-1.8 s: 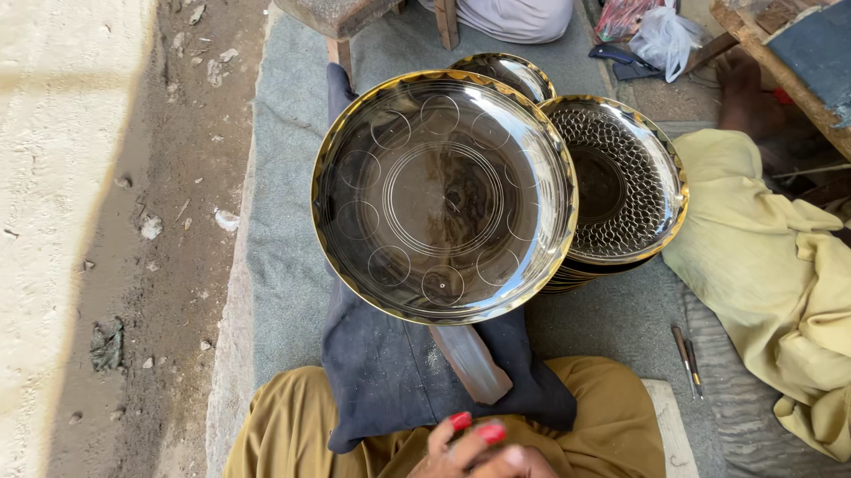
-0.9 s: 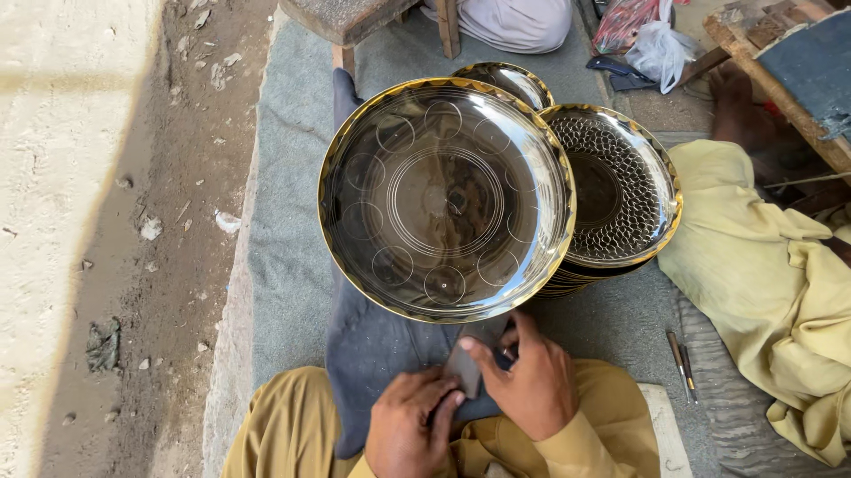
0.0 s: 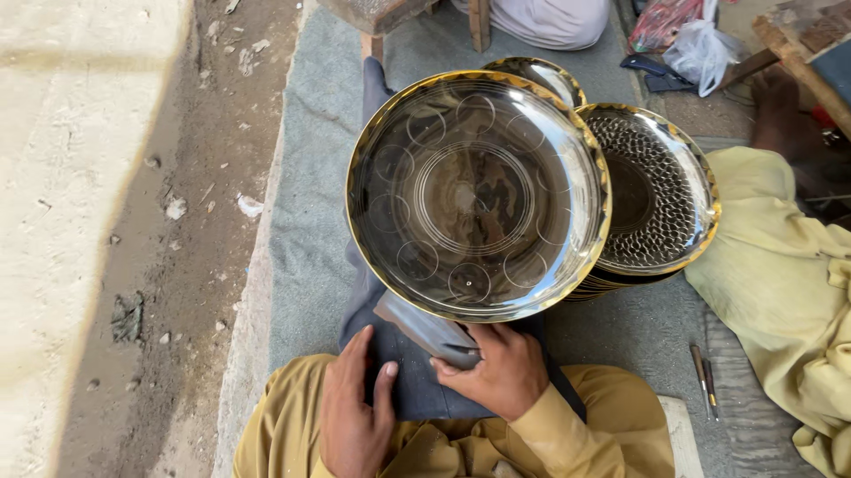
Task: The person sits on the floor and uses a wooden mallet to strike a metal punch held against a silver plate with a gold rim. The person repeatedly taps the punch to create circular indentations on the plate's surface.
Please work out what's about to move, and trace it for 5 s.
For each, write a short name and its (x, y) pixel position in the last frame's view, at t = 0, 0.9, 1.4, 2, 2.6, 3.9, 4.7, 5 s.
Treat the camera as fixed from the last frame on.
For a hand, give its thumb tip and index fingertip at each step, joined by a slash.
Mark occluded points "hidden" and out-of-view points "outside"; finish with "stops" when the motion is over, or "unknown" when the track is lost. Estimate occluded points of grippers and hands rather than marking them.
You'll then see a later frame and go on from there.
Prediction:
flat gray sharpening stone: (425, 331) (465, 337) (464, 335) (469, 333) (465, 325) stops
small metal engraving chisel: (459, 349) (535, 379) (546, 383) (546, 379) hidden hidden hidden hidden
left hand: (389, 366)/(369, 331) (465, 354)/(401, 294) (475, 370)/(406, 295) (482, 375)/(412, 297) stops
right hand: (434, 367)/(450, 315) (537, 394)/(518, 367) (546, 400)/(518, 362) (546, 396)/(521, 362) (516, 362)/(498, 338) (519, 372)/(503, 339) (518, 357)/(504, 334) (510, 357)/(497, 334)

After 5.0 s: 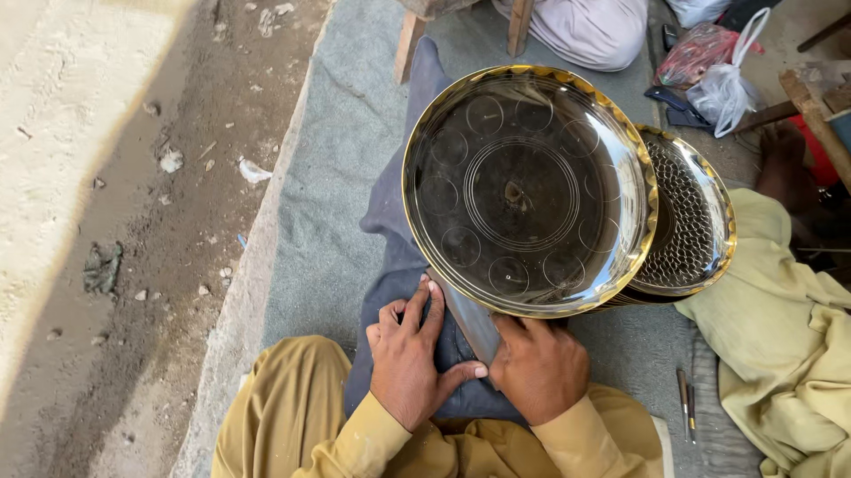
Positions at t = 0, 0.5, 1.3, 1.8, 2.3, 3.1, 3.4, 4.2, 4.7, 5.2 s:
left hand: (487, 376)/(431, 287) (488, 371)/(432, 284) (488, 378)/(433, 285) (488, 413)/(430, 282) (487, 417)/(429, 283) (491, 416)/(429, 283) (489, 413)/(431, 284) (491, 414)/(429, 283) (491, 406)/(428, 279) (490, 414)/(432, 283)

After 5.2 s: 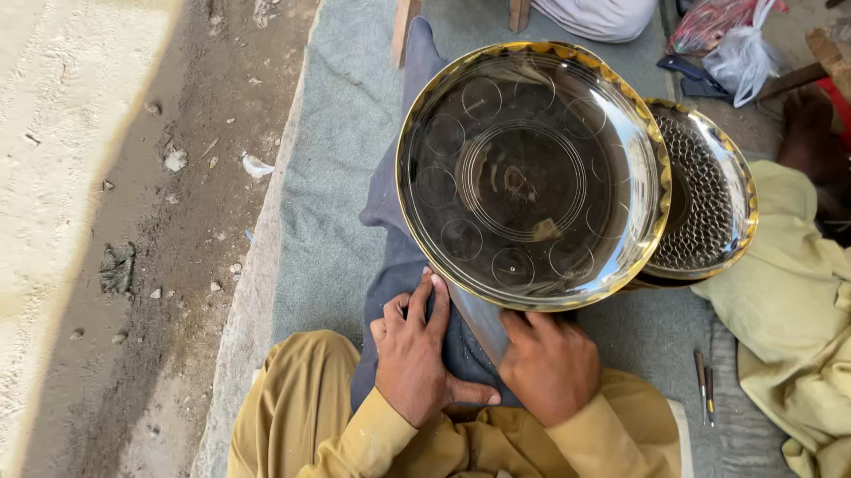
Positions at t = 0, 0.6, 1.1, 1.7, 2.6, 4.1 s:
left hand: (496, 413)/(433, 282) (495, 409)/(432, 282) (496, 408)/(433, 280) (498, 404)/(434, 277) (504, 402)/(437, 276) (505, 395)/(436, 274)
right hand: (523, 359)/(510, 327) (519, 352)/(509, 328) (533, 362)/(518, 333) (536, 357)/(519, 328) (556, 379)/(541, 352) (539, 348)/(516, 317)

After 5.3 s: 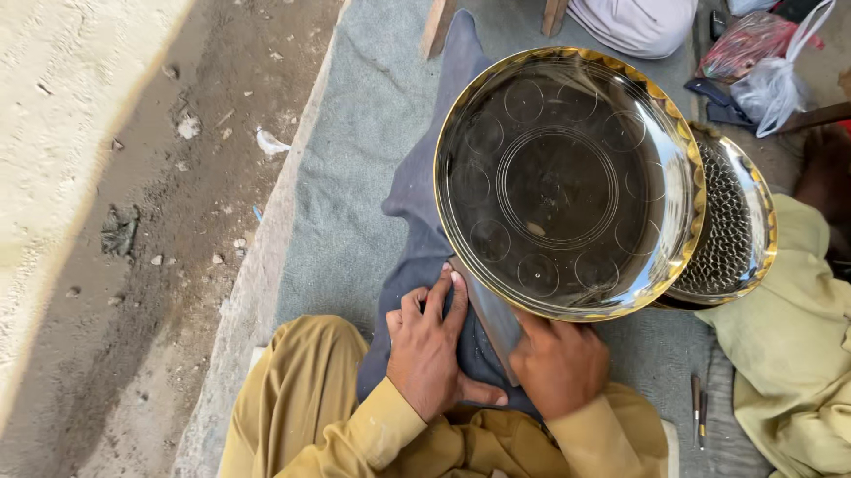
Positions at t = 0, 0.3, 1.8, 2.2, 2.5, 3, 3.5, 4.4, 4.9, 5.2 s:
right hand: (535, 356)/(519, 322) (531, 360)/(518, 323) (532, 357)/(519, 321) (540, 388)/(534, 355) (538, 387)/(529, 350) (530, 360)/(521, 325) (548, 380)/(534, 348) (540, 379)/(533, 345) (539, 356)/(527, 322) (531, 345)/(518, 308)

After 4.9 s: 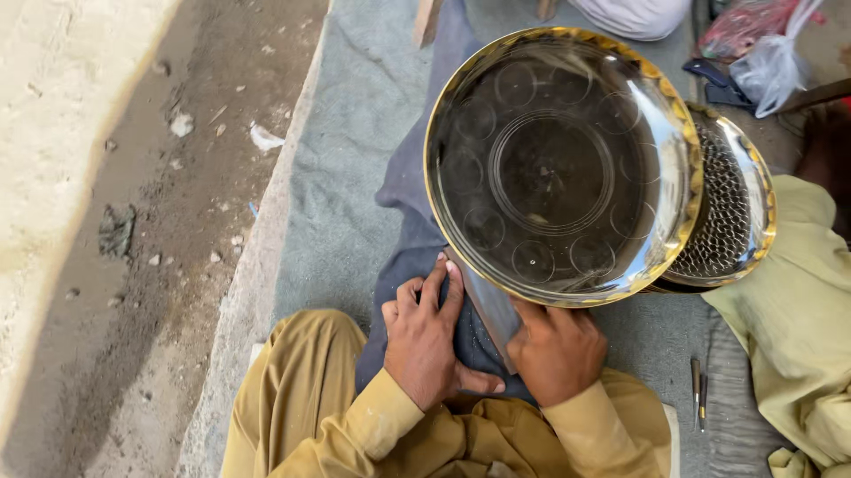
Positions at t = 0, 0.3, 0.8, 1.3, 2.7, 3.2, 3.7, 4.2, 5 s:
right hand: (532, 343)/(519, 310) (523, 332)/(509, 296) (540, 360)/(527, 327) (558, 388)/(548, 362) (565, 377)/(550, 352) (565, 381)/(551, 356) (534, 342)/(525, 319) (537, 358)/(528, 329) (537, 351)/(523, 324)

